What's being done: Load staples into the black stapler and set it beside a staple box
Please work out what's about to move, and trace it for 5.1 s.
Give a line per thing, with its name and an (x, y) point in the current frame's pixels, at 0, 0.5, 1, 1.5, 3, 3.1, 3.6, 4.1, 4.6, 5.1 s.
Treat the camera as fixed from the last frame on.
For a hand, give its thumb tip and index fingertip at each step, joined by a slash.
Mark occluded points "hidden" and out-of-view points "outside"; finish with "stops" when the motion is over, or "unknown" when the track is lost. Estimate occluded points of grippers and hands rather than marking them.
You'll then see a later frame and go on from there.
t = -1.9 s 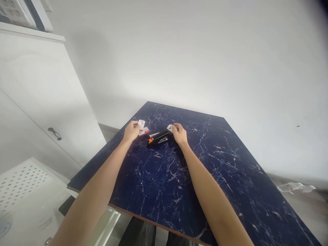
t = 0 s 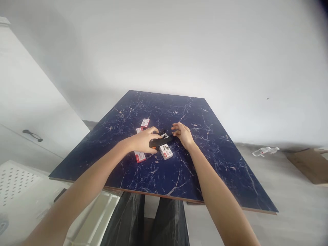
black stapler with orange button: (161, 141) (161, 130) (158, 129) (148, 131) stops
red and white staple box: (140, 156) (140, 156) (140, 156) (139, 154) (152, 127) (152, 126) (153, 130) (148, 122) (158, 131) (154, 141)
silver strip of staples: hidden hidden hidden hidden hidden hidden hidden (183, 123) (181, 130) (180, 135)
left hand: (157, 149)/(163, 137) (153, 131)/(156, 127) (149, 134)/(152, 126) (135, 155)/(143, 148) (145, 127)/(148, 122) (144, 126)/(148, 122) (147, 126)/(151, 123) (143, 123)/(144, 119) (152, 131)/(154, 128) (153, 135)/(155, 133)
right hand: (178, 121)/(173, 126) (170, 128)/(167, 127) (166, 134)/(165, 129) (179, 131)/(177, 127) (167, 128)/(166, 122) (167, 130)/(163, 126) (162, 133)/(160, 133) (182, 124)/(182, 119) (167, 126)/(165, 132) (188, 126)/(186, 123)

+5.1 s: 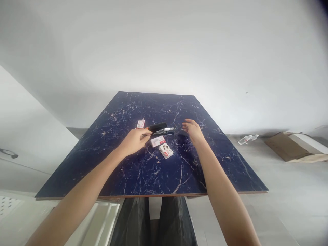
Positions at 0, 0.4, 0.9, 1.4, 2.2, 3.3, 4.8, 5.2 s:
black stapler with orange button: (159, 128) (158, 129) (158, 129) (155, 132) (154, 131) (157, 130) (165, 133) (164, 133)
red and white staple box: (134, 135) (134, 135) (134, 135) (134, 135) (134, 135) (134, 135) (140, 125) (144, 129)
red and white staple box: (140, 124) (140, 124) (140, 124) (140, 124) (140, 124) (140, 124) (141, 128) (146, 134)
white staple box with black print: (166, 150) (166, 150) (166, 150) (166, 150) (166, 150) (166, 150) (166, 150) (178, 163)
silver strip of staples: (177, 134) (177, 134) (178, 128) (170, 134) hidden hidden hidden hidden
left hand: (152, 136)/(154, 134) (145, 131)/(148, 130) (148, 135)/(150, 126) (145, 135)/(148, 127) (145, 135)/(148, 126) (154, 138)/(153, 127) (143, 129)/(143, 121) (149, 136)/(151, 122)
right hand: (184, 124)/(181, 121) (181, 130)/(177, 126) (180, 124)/(178, 126) (176, 127)/(174, 125) (168, 133)/(165, 133) unknown

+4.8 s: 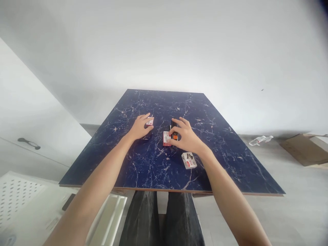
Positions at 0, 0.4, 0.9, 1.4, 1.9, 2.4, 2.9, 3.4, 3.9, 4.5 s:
red and white staple box: (150, 121) (154, 125) (167, 135) (166, 135) (166, 135) (166, 135) (166, 135) (166, 134) (170, 131) (170, 132)
red and white staple box: (150, 124) (155, 130) (167, 140) (166, 141) (166, 141) (166, 141) (166, 141) (166, 139) (169, 136) (169, 137)
white staple box with black print: (189, 161) (186, 160) (187, 134) (165, 126) (165, 126) (165, 126) (165, 126) (165, 126) (169, 123) (170, 124)
left hand: (151, 126)/(152, 117) (158, 133)/(160, 119) (167, 145)/(168, 122) (158, 126)/(158, 119) (158, 125)/(161, 121) (154, 118)/(155, 115) (158, 147)/(163, 121) (166, 144)/(165, 118) (171, 143)/(168, 119) (174, 143)/(168, 120)
right hand: (169, 141)/(171, 137) (186, 168)/(178, 150) (181, 137)/(182, 130) (166, 115)/(167, 120) (180, 120)/(175, 125) (176, 119)/(177, 129) (180, 116)/(175, 121) (172, 122)/(170, 119) (176, 119)/(176, 124) (177, 118)/(177, 124)

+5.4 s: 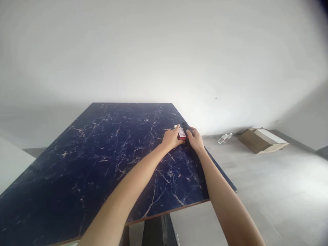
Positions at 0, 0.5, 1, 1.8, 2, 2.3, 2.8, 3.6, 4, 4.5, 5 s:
black stapler with orange button: (187, 130) (188, 128) (188, 131) (188, 131) (188, 131) (188, 131) (188, 131) (188, 131) (188, 131) (187, 128) (171, 127)
red and white staple box: (182, 139) (181, 139) (181, 139) (181, 139) (181, 139) (181, 139) (181, 139) (181, 139) (181, 139) (180, 138) (163, 138)
red and white staple box: (181, 133) (183, 133) (183, 133) (183, 133) (183, 133) (183, 133) (183, 133) (183, 133) (183, 133) (183, 131) (166, 131)
red and white staple box: (182, 137) (182, 136) (182, 136) (182, 136) (182, 136) (182, 136) (182, 136) (182, 136) (182, 136) (181, 135) (165, 135)
white staple box with black print: (177, 128) (179, 129) (179, 129) (179, 129) (179, 129) (179, 129) (179, 129) (179, 129) (179, 129) (178, 128) (163, 127)
left hand: (184, 143)/(178, 124) (162, 138)/(162, 131) (130, 137)/(130, 141) (131, 139)/(133, 142) (131, 139)/(133, 143) (130, 139)/(131, 144) (131, 135)/(133, 135) (135, 136)/(138, 135) (134, 137)/(138, 136) (102, 142)/(108, 138) (89, 139)/(95, 137)
right hand: (187, 131)/(188, 128) (188, 131)/(185, 128) (132, 137)/(134, 139) (139, 138)/(138, 141) (137, 140)/(137, 143) (137, 141)/(136, 144) (138, 135)/(135, 134) (141, 130)/(137, 132) (145, 128)/(141, 129) (191, 130)/(192, 130) (170, 130)/(172, 130)

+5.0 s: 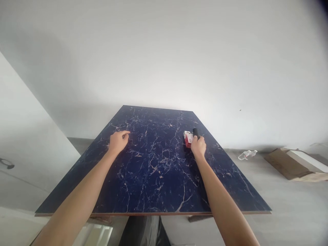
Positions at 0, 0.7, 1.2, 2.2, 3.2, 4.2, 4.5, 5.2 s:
black stapler with orange button: (196, 135) (136, 132) (125, 136) (128, 137) (128, 142) stops
red and white staple box: (190, 138) (129, 134) (120, 134) (122, 134) (110, 134) hidden hidden hidden
red and white staple box: (189, 141) hidden hidden hidden (122, 136) (123, 135) (119, 131) (123, 131)
white staple box with black print: (187, 134) (133, 129) (124, 129) (127, 129) stops
left hand: (127, 136)/(130, 135) (124, 133)/(126, 134) (121, 139)/(118, 131) (119, 138)/(115, 131) (107, 135)/(107, 133) (120, 135)/(121, 134) (116, 130)/(116, 130) (119, 133)/(120, 129)
right hand: (195, 138)/(197, 138) (132, 134)/(138, 133) (132, 127)/(130, 132) (139, 133)/(134, 130) (146, 141)/(140, 140) (146, 140)/(142, 139) (145, 140)/(141, 140) (146, 137)/(143, 137)

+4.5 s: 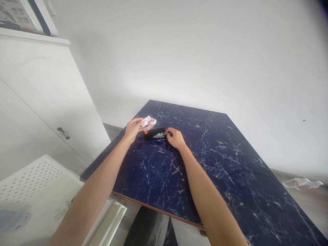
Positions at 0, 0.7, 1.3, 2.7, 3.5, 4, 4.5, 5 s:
black stapler with orange button: (155, 133) (156, 133) (162, 136) stops
red and white staple box: (146, 122) (150, 122) (159, 127) (161, 129) (162, 124) (159, 128) (148, 122) (144, 126)
left hand: (143, 121)/(144, 120) (146, 123)/(147, 120) (154, 125)/(154, 123) (157, 127)/(157, 126) (156, 125)/(157, 122) (158, 128)/(159, 123) (148, 122)/(148, 116) (142, 123)/(144, 121)
right hand: (170, 135)/(165, 134) (171, 132)/(168, 131) (174, 125)/(176, 124) (169, 125)/(172, 124) (170, 126)/(168, 121) (165, 129)/(160, 126) (167, 130)/(166, 124) (169, 134)/(170, 128)

